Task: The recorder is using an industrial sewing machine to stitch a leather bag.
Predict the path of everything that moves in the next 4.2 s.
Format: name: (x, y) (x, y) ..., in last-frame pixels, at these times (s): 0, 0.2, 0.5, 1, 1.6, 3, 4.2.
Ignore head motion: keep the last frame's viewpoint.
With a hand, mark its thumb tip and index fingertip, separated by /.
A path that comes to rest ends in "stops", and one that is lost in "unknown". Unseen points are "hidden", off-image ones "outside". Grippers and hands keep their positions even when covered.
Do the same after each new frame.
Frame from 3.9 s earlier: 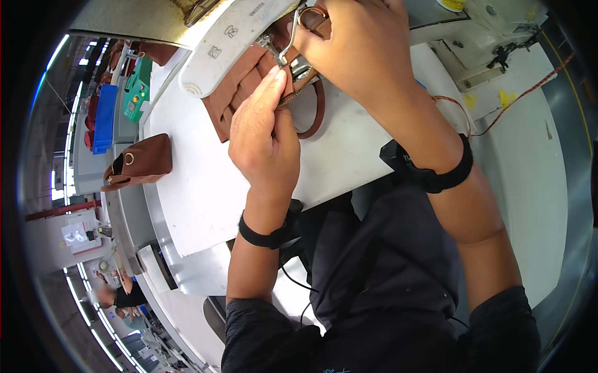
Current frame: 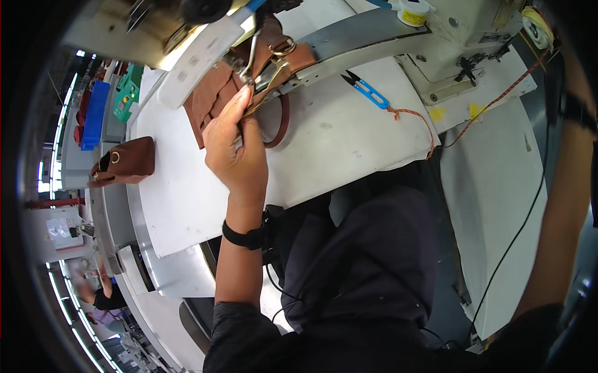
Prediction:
brown leather bag with zipper: (221, 95) (213, 98) (208, 96) (207, 93) (204, 101) (191, 96) (193, 98)
left hand: (246, 112)/(246, 90) (246, 114)/(249, 92) (245, 110)/(254, 91) (246, 112)/(253, 90) (249, 115)/(254, 95) (249, 99)/(252, 94) (250, 97)/(252, 92)

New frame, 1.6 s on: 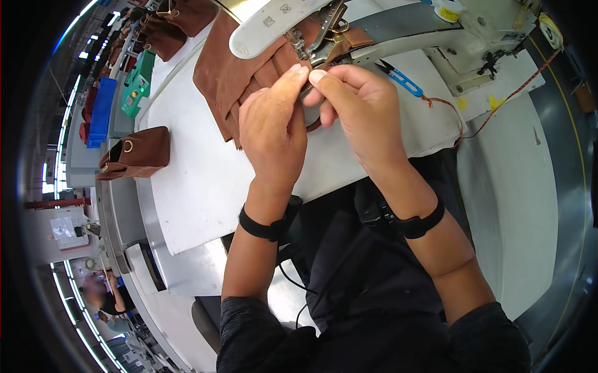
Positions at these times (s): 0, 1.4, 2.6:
brown leather bag with zipper: (248, 75) (233, 68) (233, 73)
left hand: (293, 95)/(303, 72) (296, 77)/(301, 70) (296, 75)/(300, 69)
right hand: (317, 76)/(312, 86) (323, 58)/(315, 73) (316, 39)/(320, 50)

